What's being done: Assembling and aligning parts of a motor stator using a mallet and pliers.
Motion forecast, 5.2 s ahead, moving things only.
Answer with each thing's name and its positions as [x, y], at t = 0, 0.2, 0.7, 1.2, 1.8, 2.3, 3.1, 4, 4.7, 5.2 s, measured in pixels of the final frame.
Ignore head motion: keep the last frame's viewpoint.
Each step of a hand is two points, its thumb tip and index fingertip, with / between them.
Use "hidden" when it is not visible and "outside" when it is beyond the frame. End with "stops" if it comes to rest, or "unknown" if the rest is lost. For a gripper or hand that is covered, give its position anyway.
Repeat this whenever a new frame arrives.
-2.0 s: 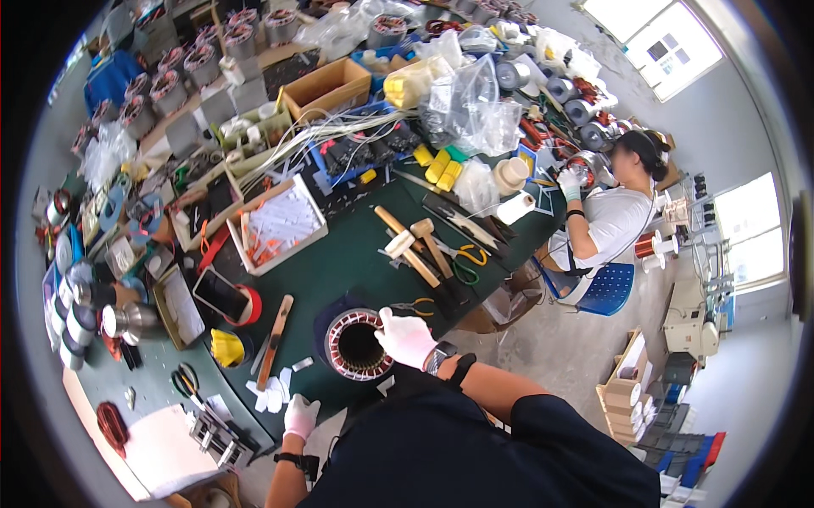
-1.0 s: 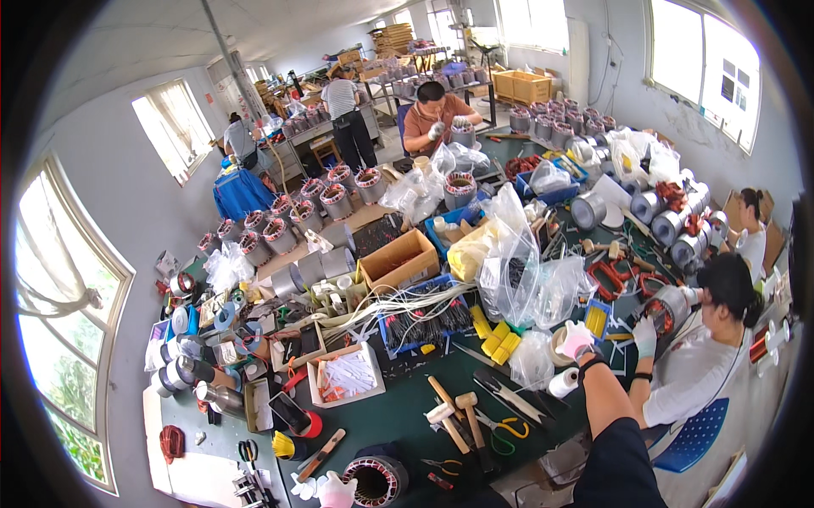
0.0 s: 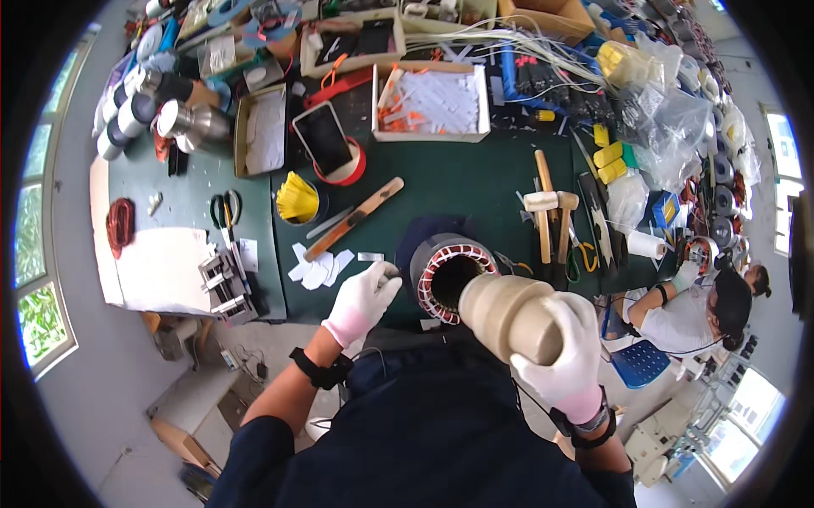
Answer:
motor stator with copper windings: [452, 274] [452, 274] [452, 274] [452, 274] [452, 274] [452, 274] [452, 274] [452, 274] [452, 274] [447, 252]
beige conical shaping plug: [511, 317] [465, 307] [476, 301] [474, 313] [473, 304] [466, 275] [458, 278] [450, 281] [446, 271] [447, 267]
flat black and tan beater bar: [599, 224] [599, 224] [599, 224] [599, 224] [599, 224] [599, 224] [546, 256] [483, 264] [484, 251] [512, 230]
left hand: [397, 282]/[395, 273] [403, 283]/[407, 272] [567, 333]/[543, 318] [549, 313]/[490, 300] [519, 320]/[493, 321] [481, 328]/[496, 300] [476, 323]/[484, 310] [455, 332]/[469, 321] [449, 321]/[468, 310] [453, 311]/[470, 302]
right hand: [526, 351]/[548, 303] [466, 339]/[470, 294] [445, 321]/[457, 292] [439, 341]/[445, 315] [431, 322]/[431, 292] [559, 278]/[569, 268] [543, 312]/[551, 296] [467, 324]/[467, 315] [480, 313]/[487, 298] [508, 292]/[512, 282]

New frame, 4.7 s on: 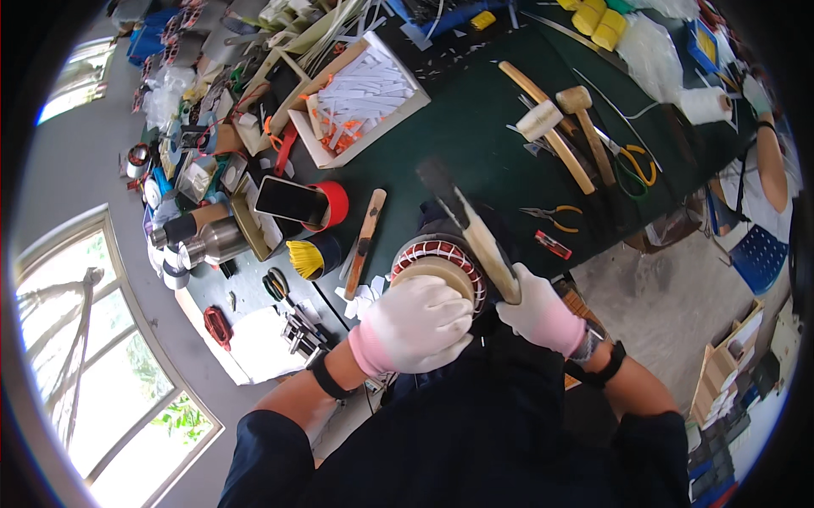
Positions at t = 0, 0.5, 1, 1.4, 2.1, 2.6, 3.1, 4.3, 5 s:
motor stator with copper windings: [438, 258] [442, 249] [445, 245] [453, 239] [460, 238] [462, 249] [464, 257] [455, 275] [455, 275]
beige conical shaping plug: [432, 279] [431, 275] [439, 266] [444, 263] [456, 262] [459, 267] [463, 279] [446, 289] [346, 252]
flat black and tan beater bar: [474, 231] [498, 187] [471, 232] [504, 204] [567, 161] [490, 228] [514, 221] [538, 218] [534, 192]
left hand: [457, 333]/[467, 317] [455, 322]/[466, 308] [456, 301]/[465, 289] [468, 306]/[474, 292] [481, 319]/[489, 298] [478, 336]/[491, 316] [480, 349]/[485, 330] [470, 346]/[488, 305] [365, 272]/[335, 225]
right hand: [513, 298]/[517, 276] [537, 261]/[541, 244] [505, 300]/[512, 281] [539, 278]/[545, 259] [555, 253]/[557, 236] [533, 288]/[538, 271] [533, 292]/[533, 274] [544, 300]/[549, 282] [567, 237]/[579, 223]

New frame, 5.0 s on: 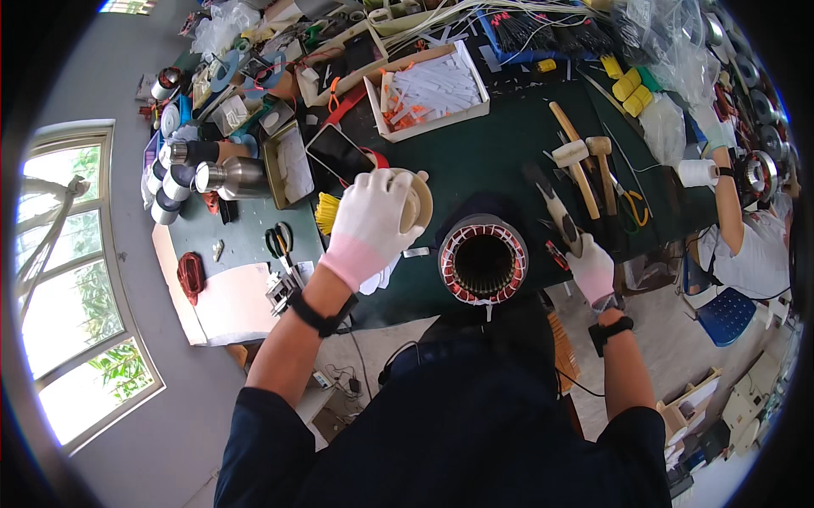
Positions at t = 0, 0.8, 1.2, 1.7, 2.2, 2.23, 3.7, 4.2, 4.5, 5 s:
motor stator with copper windings: [483, 259] [483, 259] [483, 259] [489, 258] [479, 250] [477, 249] [479, 237] [479, 236] [487, 232] [493, 238]
beige conical shaping plug: [406, 203] [464, 166] [455, 163] stops
green and yellow handled scissors: [626, 199] [626, 199] [626, 199] [626, 199] [639, 221] [640, 222] [527, 238] [541, 238] [556, 251] [564, 251]
left hand: [412, 228]/[405, 176] [463, 184]/[475, 140] [452, 258]/[447, 230] [461, 250]/[466, 229] [498, 289]/[495, 286] [497, 288]/[494, 286] [498, 273]/[490, 270] [498, 279]/[490, 270] [504, 276]/[497, 266] [508, 284]/[500, 278]
right hand: [570, 254]/[581, 245] [538, 283]/[542, 263] [565, 289]/[568, 278] [643, 228]/[642, 201] [648, 236]/[650, 219] [649, 239]/[652, 227] [534, 263]/[538, 232] [549, 262]/[561, 244] [561, 278]/[565, 242] [561, 278]/[566, 241]

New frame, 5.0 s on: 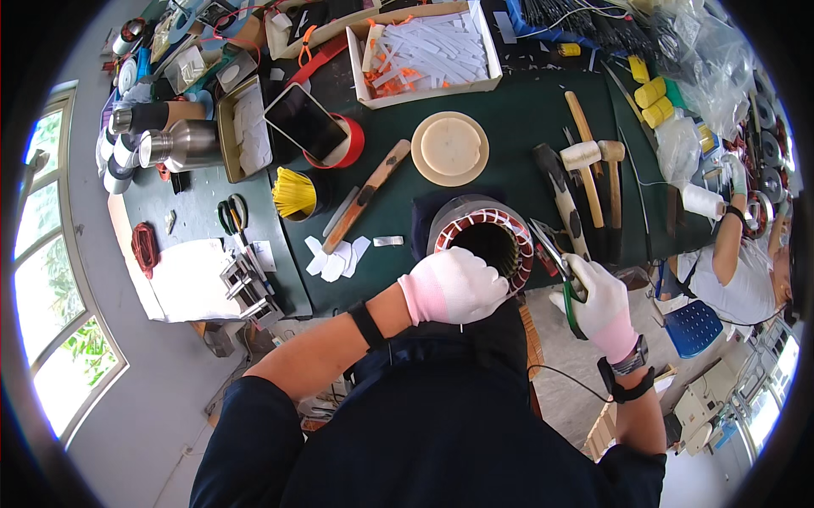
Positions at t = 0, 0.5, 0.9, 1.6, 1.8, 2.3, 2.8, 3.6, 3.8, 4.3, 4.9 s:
motor stator with copper windings: [482, 239] [484, 241] [483, 243] [480, 257] [480, 245] [485, 243] [517, 236] [463, 258] stops
green and yellow handled scissors: [565, 273] [559, 248] [608, 258] [643, 208] stops
left hand: [495, 296]/[486, 288] [509, 293]/[500, 285] [504, 290]/[503, 282] [395, 281]/[392, 265] [408, 275]/[405, 260] [433, 254]/[434, 243] [462, 221]/[482, 220] [470, 269]/[474, 248] [456, 259]/[461, 242] [471, 276]/[475, 268] [443, 317]/[436, 266]
right hand: [554, 296]/[566, 258] [561, 254]/[573, 247] [598, 270]/[610, 258] [536, 281]/[544, 278] [449, 298]/[466, 289] [459, 281]/[475, 279] [541, 245]/[559, 255] [545, 294]/[538, 282] [539, 298]/[534, 288] [508, 312]/[512, 287] [490, 253]/[494, 245]

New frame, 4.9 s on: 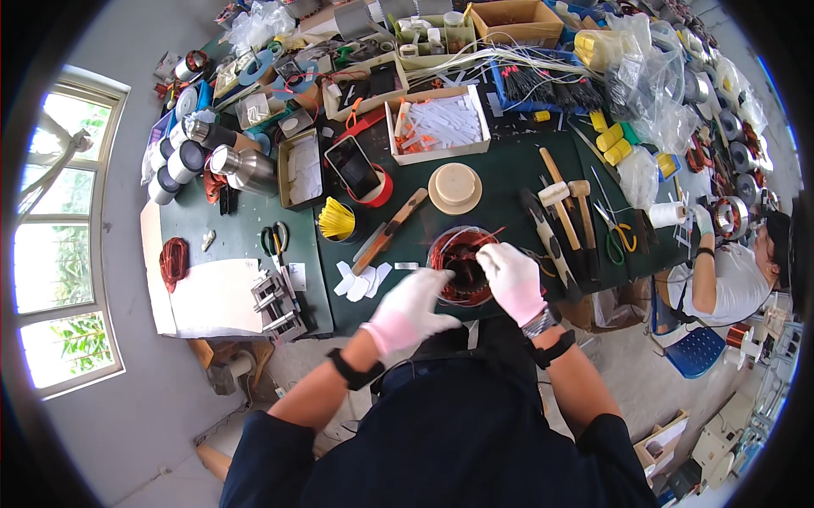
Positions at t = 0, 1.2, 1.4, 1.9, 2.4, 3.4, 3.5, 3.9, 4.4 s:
brown wooden mallet: [584, 211] [584, 211] [584, 211] [584, 211] [595, 212] [542, 227] [530, 240] [512, 277] [499, 295]
left hand: [451, 307]/[446, 266] [378, 210]/[389, 220] [218, 236]/[230, 236] [435, 277]/[429, 269] [386, 259]/[395, 264] [473, 303]/[473, 285] [472, 297]/[471, 287] [451, 313]/[446, 300] [446, 303]/[442, 241]
right hand: [485, 254]/[488, 249] [572, 257]/[560, 261] [638, 251]/[628, 248] [586, 255]/[598, 242] [593, 252]/[595, 256] [566, 316]/[568, 310] [556, 326]/[557, 319] [538, 347]/[546, 344] [530, 360]/[544, 354]

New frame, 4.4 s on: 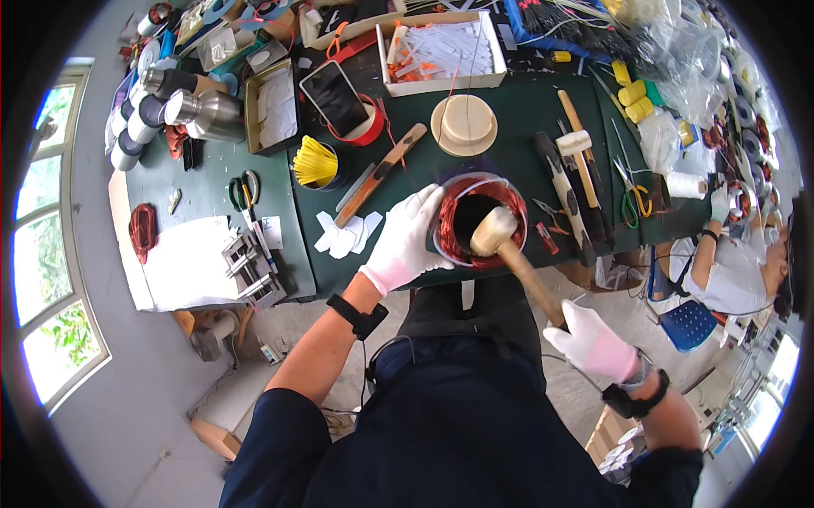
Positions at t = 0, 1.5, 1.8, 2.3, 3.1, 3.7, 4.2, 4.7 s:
motor stator with copper windings: [480, 220] [485, 234] [494, 228] [499, 219] [489, 212] [479, 216] [474, 219] [475, 229]
brown wooden mallet: [516, 260] [546, 255] [573, 224] [630, 212] [525, 256] [547, 225] [563, 203] [490, 269]
left hand: [444, 263]/[440, 190] [465, 290]/[439, 223] [469, 279]/[444, 209] [473, 272]/[443, 200] [477, 267]/[438, 203] [463, 272]/[431, 203] [455, 273]/[424, 207] [458, 278]/[426, 214]
right hand: [546, 335]/[560, 327] [574, 340]/[580, 346] [587, 319]/[590, 320] [600, 303]/[594, 315] [574, 318]/[575, 320] [545, 313]/[546, 331] [563, 303]/[565, 305] [502, 338]/[509, 339]

